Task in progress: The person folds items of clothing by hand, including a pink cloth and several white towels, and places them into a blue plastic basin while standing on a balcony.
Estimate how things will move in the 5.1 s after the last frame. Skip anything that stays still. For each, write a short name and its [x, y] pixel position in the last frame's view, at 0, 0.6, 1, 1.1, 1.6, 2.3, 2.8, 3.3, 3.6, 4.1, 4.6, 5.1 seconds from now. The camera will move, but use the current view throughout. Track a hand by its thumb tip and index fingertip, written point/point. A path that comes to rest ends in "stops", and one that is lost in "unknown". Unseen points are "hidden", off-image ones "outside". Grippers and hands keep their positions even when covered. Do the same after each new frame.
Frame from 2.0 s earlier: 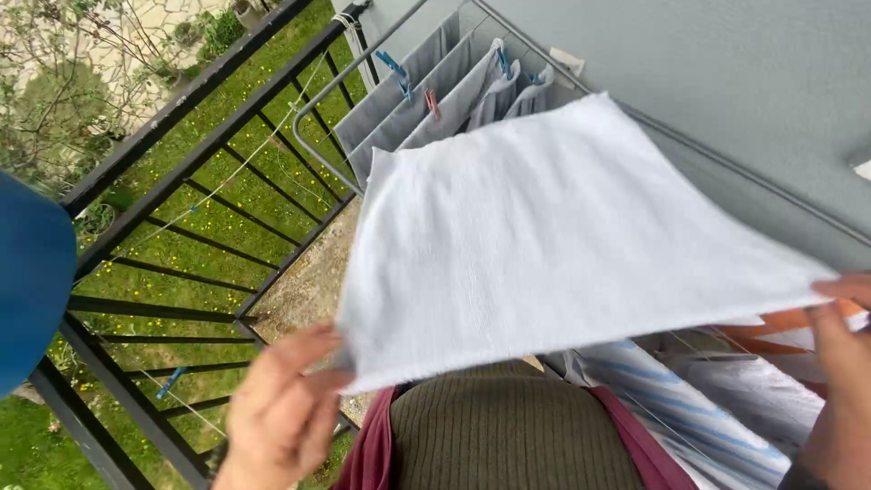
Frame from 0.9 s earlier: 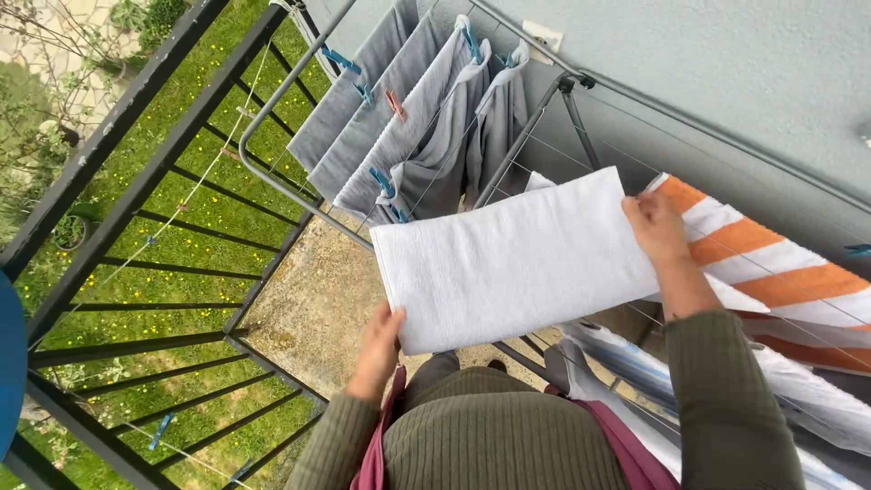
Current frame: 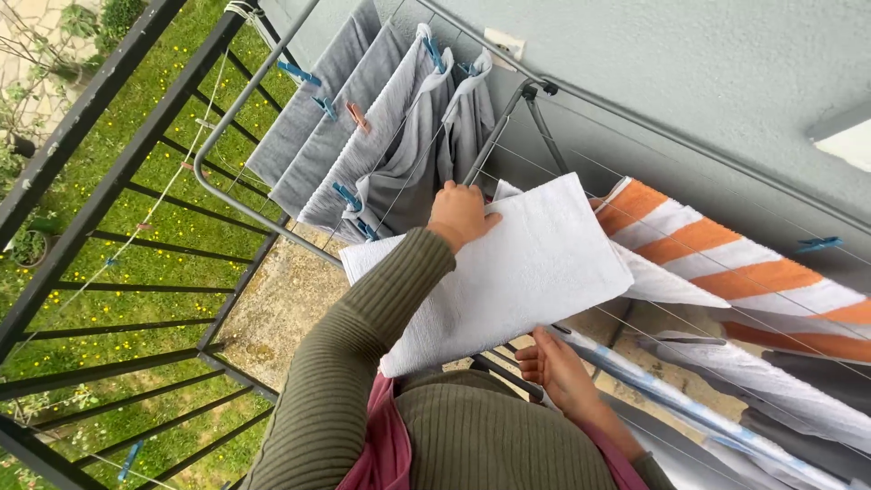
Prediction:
white towel: [497, 272] [500, 275] [532, 241] [561, 190] [445, 245] [447, 243] [459, 276] [254, 416] outside outside outside outside
left hand: [500, 218]/[472, 204] [508, 231]/[481, 213] [519, 147]/[501, 128] [512, 111]/[482, 77] [394, 264]/[376, 242] [390, 250]/[377, 237] [412, 274]/[391, 267] [225, 428]/[247, 385] outside outside outside outside
right hand: [537, 326]/[526, 330] [527, 318]/[532, 324] [626, 250]/[627, 247] [654, 220]/[649, 229] [488, 285]/[498, 295] [486, 266]/[508, 261] [472, 271]/[473, 252] [319, 326]/[324, 322] [163, 346]/[179, 341] outside outside outside

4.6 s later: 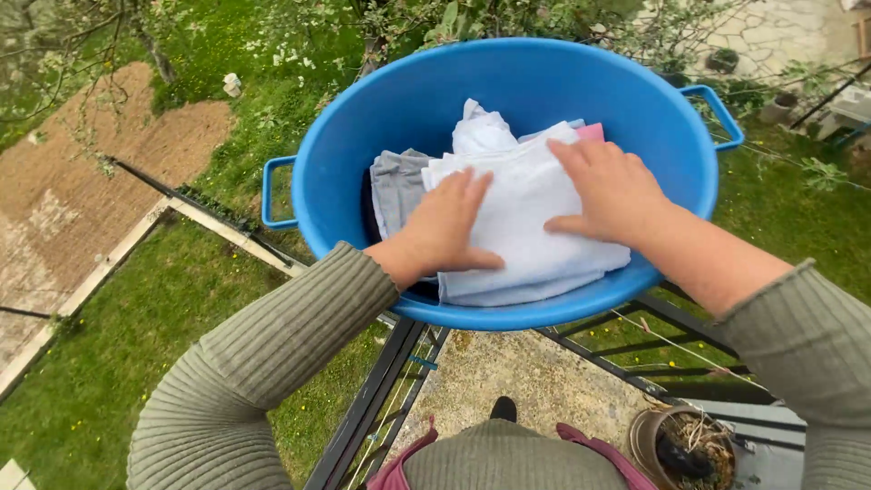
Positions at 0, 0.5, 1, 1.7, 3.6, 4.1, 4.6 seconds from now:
white towel: [524, 218] [512, 215] [529, 238] hidden hidden hidden hidden
left hand: [496, 266]/[480, 172] [505, 277]/[494, 217] [500, 348]/[497, 296] outside unknown
right hand: [551, 236]/[559, 154] [551, 280]/[520, 192] [652, 379]/[667, 357] outside unknown

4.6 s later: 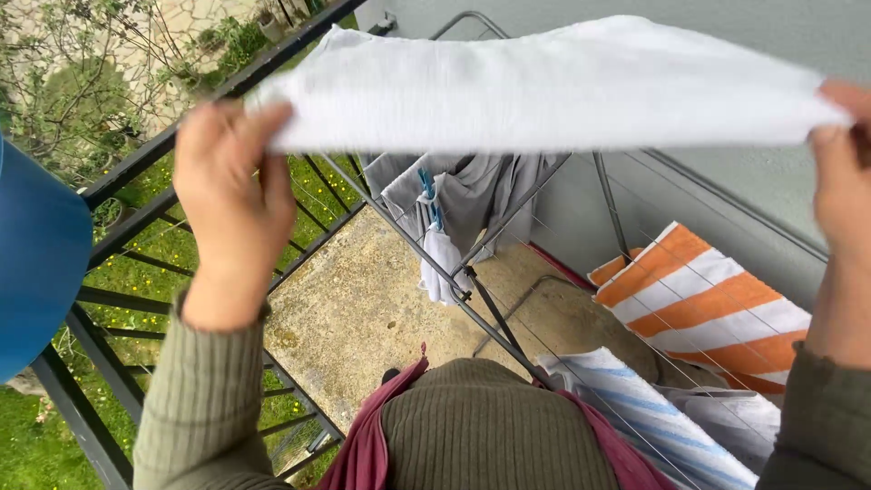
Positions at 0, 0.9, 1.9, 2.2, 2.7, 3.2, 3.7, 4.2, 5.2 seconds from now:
white towel: [544, 95] [577, 304] [548, 99] [505, 238] [495, 223] [496, 200] [488, 191] [484, 219] [491, 257]
left hand: [259, 135]/[280, 109] [349, 310]/[340, 276] [250, 141]/[250, 150] [369, 341]/[374, 334] [373, 252]/[371, 252] [392, 212]/[395, 225] [402, 241]/[402, 249] [390, 229]/[401, 228] [442, 197]/[443, 202]

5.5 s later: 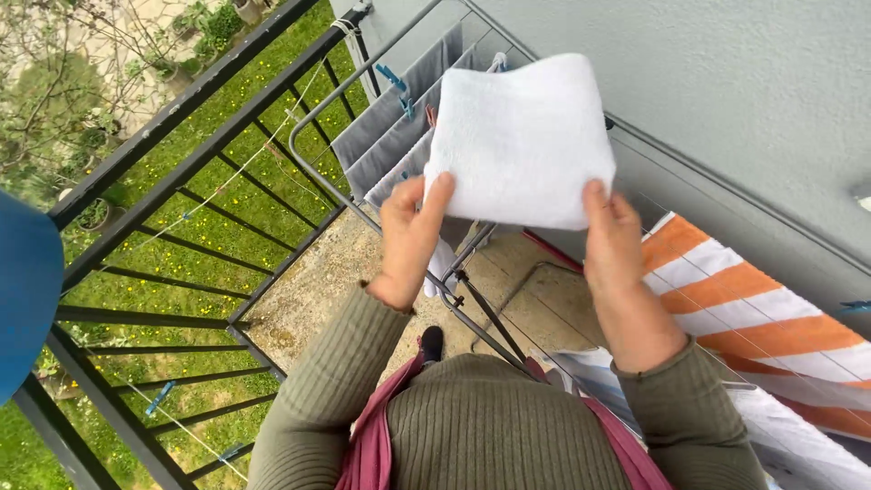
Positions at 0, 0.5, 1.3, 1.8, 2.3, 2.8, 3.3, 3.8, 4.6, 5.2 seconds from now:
white towel: [521, 143] [473, 241] [431, 280] [194, 339] [32, 325] outside outside outside outside outside
left hand: [445, 182]/[446, 196] [427, 274]/[423, 281] [370, 323]/[390, 289] [127, 370]/[108, 339] [23, 414]/outside outside outside outside outside outside
right hand: [593, 183]/[584, 189] [514, 269]/[521, 278] [489, 252]/[472, 245] [268, 286]/[261, 240] [170, 292]/[122, 258] [77, 239]/[54, 209] outside outside outside outside

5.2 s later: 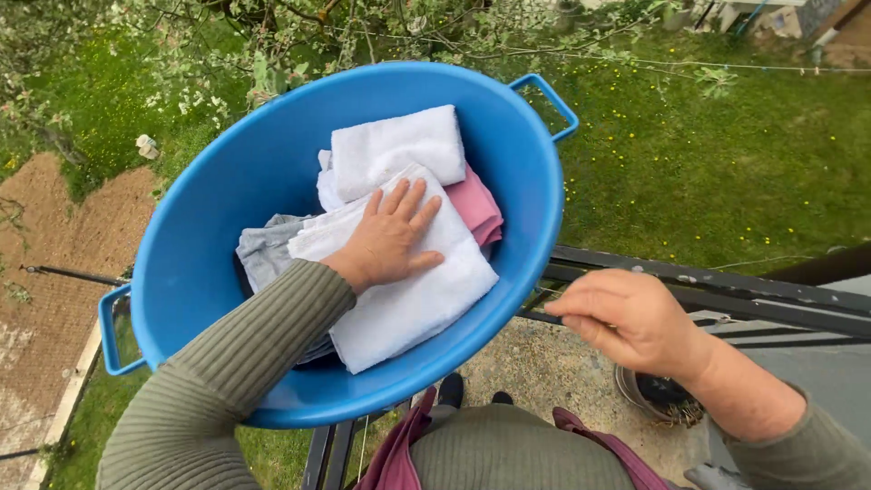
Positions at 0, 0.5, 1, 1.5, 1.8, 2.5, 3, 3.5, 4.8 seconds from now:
left hand: [440, 259]/[438, 199] outside outside outside outside outside outside outside unknown
right hand: [569, 322]/[548, 309] outside outside outside outside outside outside outside unknown

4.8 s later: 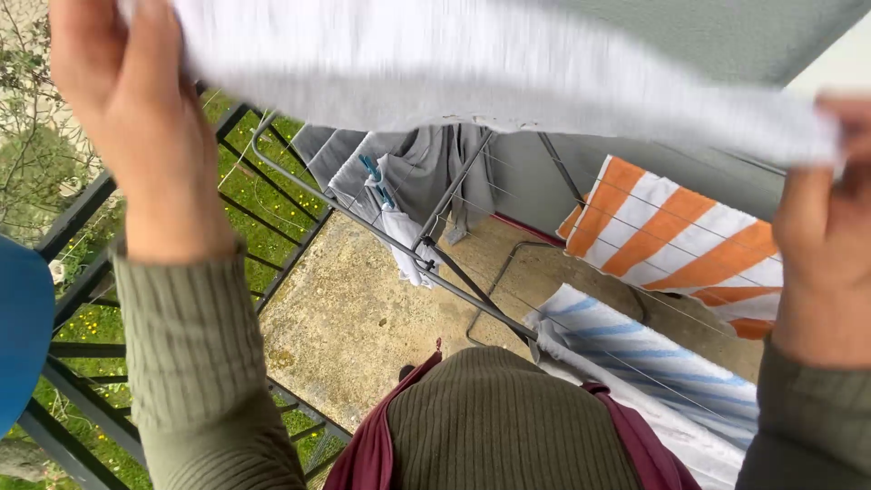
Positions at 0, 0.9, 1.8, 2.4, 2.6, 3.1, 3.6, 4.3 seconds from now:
white towel: [476, 75] [485, 254] [473, 295] [488, 272] [513, 288] [517, 306] [508, 305] [505, 312]
right hand: [807, 140]/[817, 123] [594, 353]/[598, 352] [587, 449]/[587, 428] [582, 319]/[580, 314] [636, 310]/[643, 287] [629, 307]/[634, 308] [622, 324]/[636, 314] [497, 319]/[508, 319]

